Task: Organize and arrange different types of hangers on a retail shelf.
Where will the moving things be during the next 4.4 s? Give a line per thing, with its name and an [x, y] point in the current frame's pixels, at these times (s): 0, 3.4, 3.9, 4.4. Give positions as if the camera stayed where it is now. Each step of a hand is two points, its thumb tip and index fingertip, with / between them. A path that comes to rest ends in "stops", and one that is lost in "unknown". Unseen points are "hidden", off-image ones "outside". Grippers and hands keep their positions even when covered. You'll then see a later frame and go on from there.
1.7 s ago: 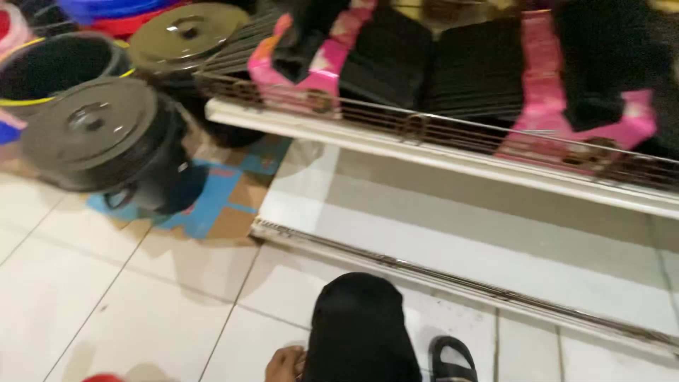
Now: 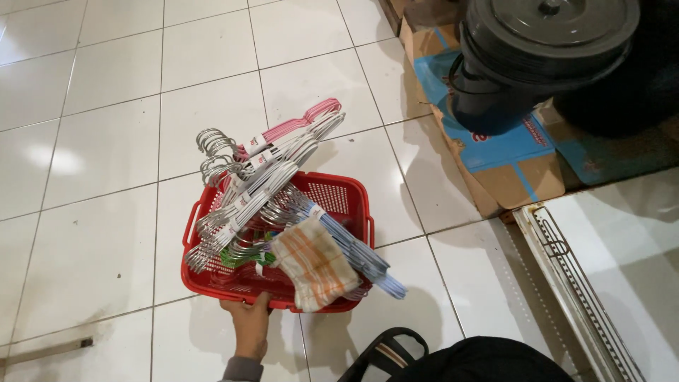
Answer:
red plastic basket: [278, 246] [362, 248] stops
bundle of pink hangers: [278, 136] [256, 148] [253, 114] [410, 50]
left hand: [266, 295]/[234, 283] [211, 167]/[233, 194] [235, 157]/[231, 158] [389, 119]/[395, 112]

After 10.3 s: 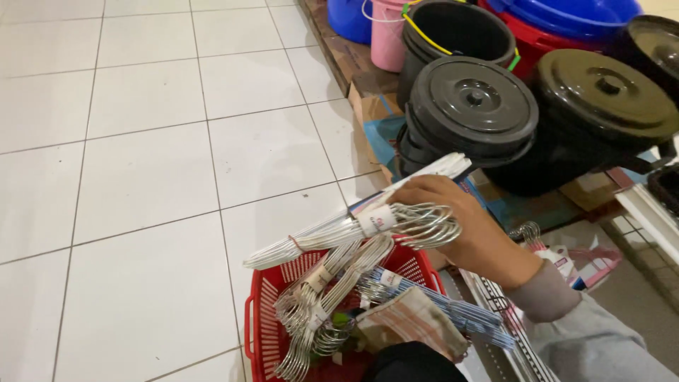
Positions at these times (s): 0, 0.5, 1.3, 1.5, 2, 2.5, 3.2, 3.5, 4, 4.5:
bundle of white hangers: [366, 218] [564, 329] outside outside [566, 361] [566, 349] outside outside outside outside
right hand: [404, 243]/[393, 202] [598, 357]/[601, 322] outside outside outside outside outside outside outside outside

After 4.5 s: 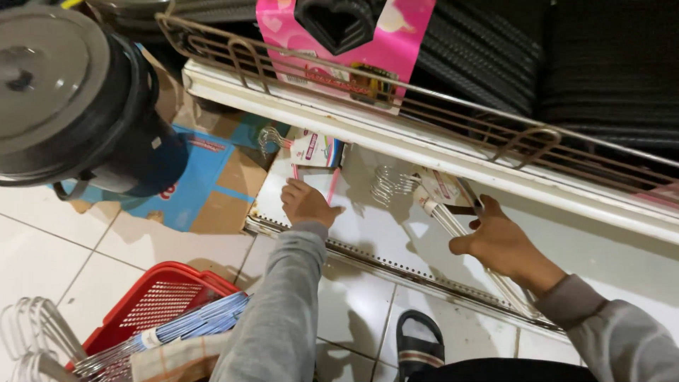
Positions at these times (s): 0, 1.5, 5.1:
bundle of pink hangers: [316, 151] [319, 150] [296, 153]
bundle of white hangers: [446, 194] [423, 195] [344, 149]
left hand: [343, 208]/[291, 183] [331, 198]/[294, 181] unknown
right hand: [451, 246]/[473, 212] [434, 249]/[471, 192] [341, 193]/[384, 177]

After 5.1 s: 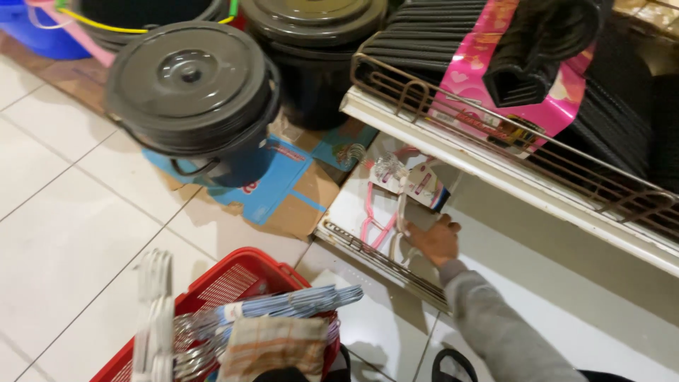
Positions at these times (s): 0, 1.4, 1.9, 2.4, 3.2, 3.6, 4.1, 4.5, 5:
bundle of white hangers: [146, 318] [137, 338] [129, 333] [45, 373] outside [157, 336] [285, 331] [337, 330] [341, 374]

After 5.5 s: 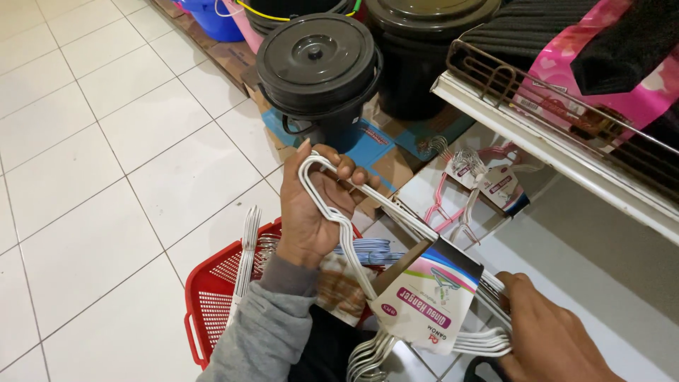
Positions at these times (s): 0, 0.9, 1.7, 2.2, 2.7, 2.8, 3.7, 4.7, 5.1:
bundle of white hangers: [426, 297] [432, 286] [503, 257] [550, 216] [535, 211] stops
left hand: [300, 143]/[330, 166] [318, 194]/[324, 188] [393, 203]/[373, 181] [459, 221]/[439, 202] [456, 226]/[433, 208] [455, 228]/[431, 214] [456, 234]/[434, 212] [453, 235]/[431, 211] [452, 240]/[432, 212]
right hand: [507, 334]/[503, 282] [537, 318]/[517, 266] [542, 334]/[560, 309] [517, 254]/[520, 269] [496, 240]/[531, 262] [495, 240]/[534, 262] [492, 245]/[536, 262] stops

